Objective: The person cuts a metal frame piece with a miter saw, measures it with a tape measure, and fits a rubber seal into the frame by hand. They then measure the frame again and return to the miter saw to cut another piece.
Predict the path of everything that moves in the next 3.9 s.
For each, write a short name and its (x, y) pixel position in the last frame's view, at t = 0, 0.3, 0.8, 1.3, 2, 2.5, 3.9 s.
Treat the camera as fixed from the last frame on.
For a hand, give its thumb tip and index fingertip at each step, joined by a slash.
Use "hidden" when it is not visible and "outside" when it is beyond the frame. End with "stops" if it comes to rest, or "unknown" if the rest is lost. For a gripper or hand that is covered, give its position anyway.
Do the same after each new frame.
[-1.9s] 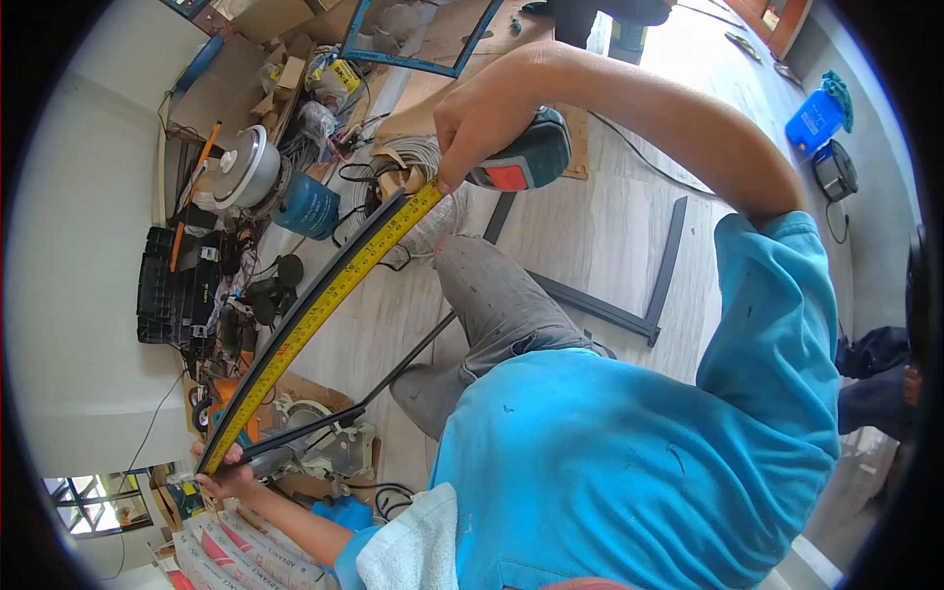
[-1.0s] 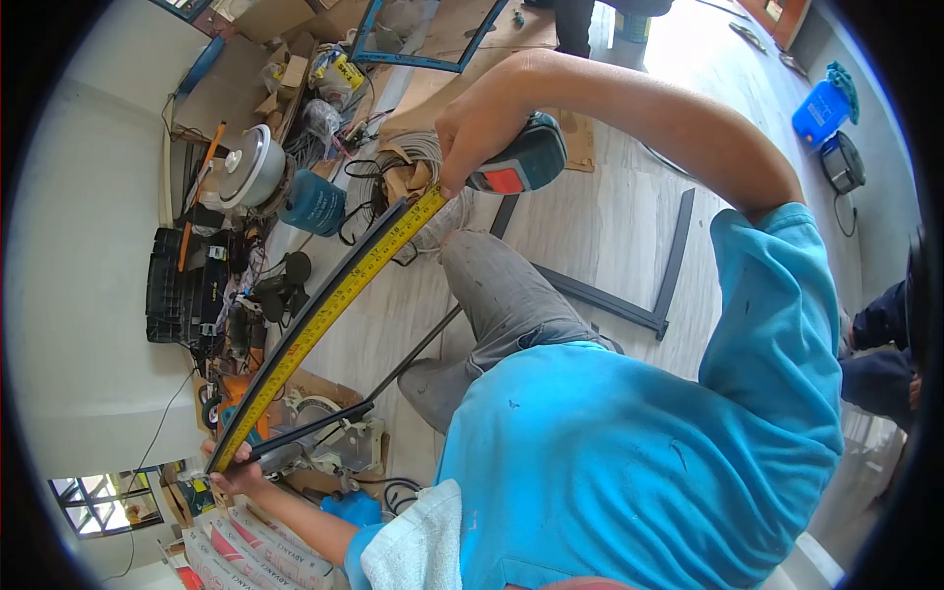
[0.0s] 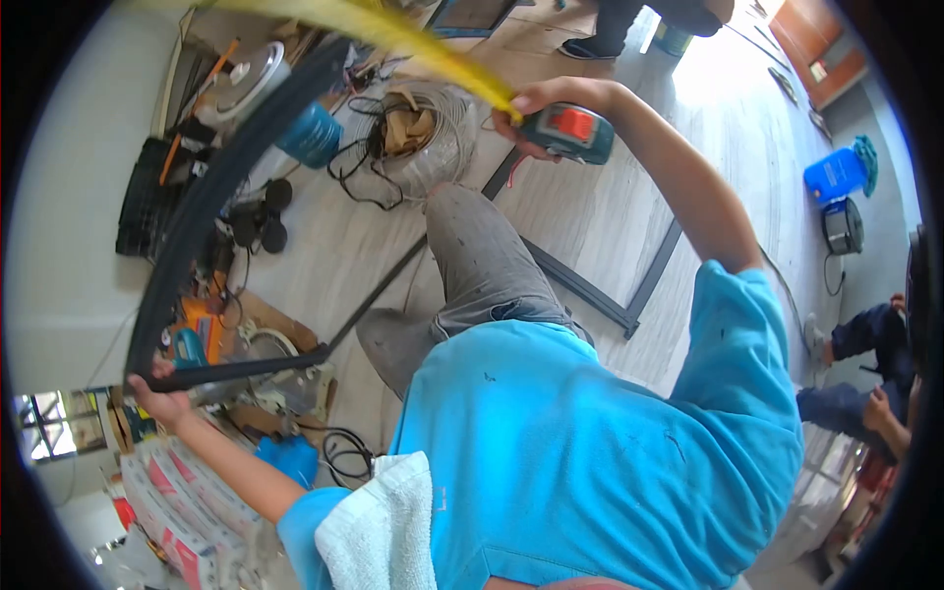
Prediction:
dark grey U-shaped metal frame: (254, 369) (234, 346) (287, 297) (373, 338) (409, 353) (405, 362) hidden
teal and red tape measure with yellow blade: (568, 133) (578, 230) hidden hidden hidden hidden hidden
left hand: (129, 388)/(148, 369) (107, 403)/(122, 379) (169, 379)/(188, 355) (295, 381)/(304, 371) (373, 448)/(378, 434) (313, 404)/(320, 417) unknown
right hand: (513, 107)/(514, 144) (561, 204)/(562, 221) (512, 212)/(514, 212) (409, 181)/(417, 173) (395, 261)/(398, 248) (389, 256)/(389, 244) unknown

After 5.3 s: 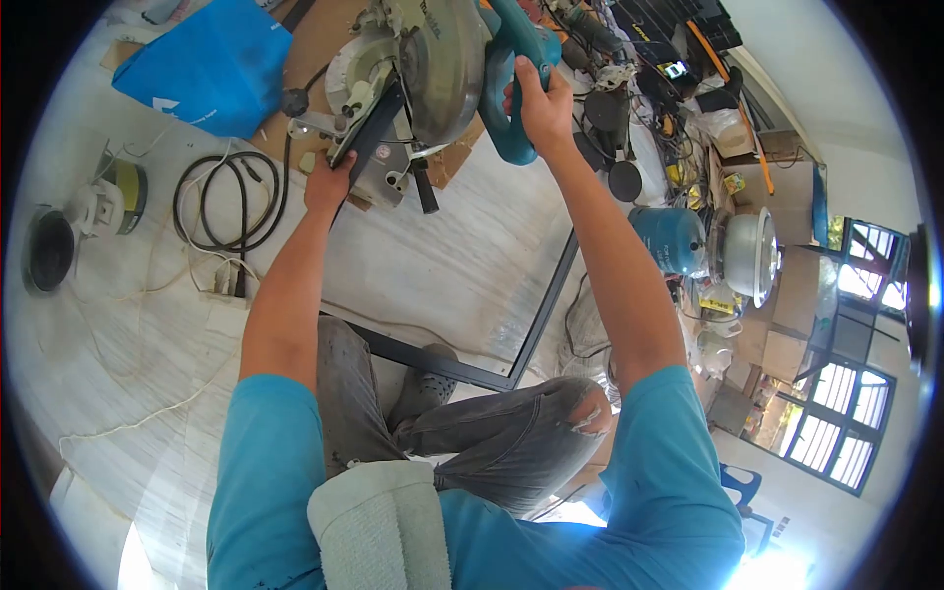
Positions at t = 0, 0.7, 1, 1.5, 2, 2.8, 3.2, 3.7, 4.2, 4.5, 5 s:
right hand: (520, 60)/(517, 79) (515, 68)/(511, 86) (515, 69)/(510, 86) (512, 76)/(508, 91) (519, 58)/(514, 74) (511, 76)/(507, 92) (511, 72)/(508, 89) (512, 73)/(507, 90) (519, 55)/(514, 79) (514, 67)/(508, 85) (496, 97)/(499, 105)

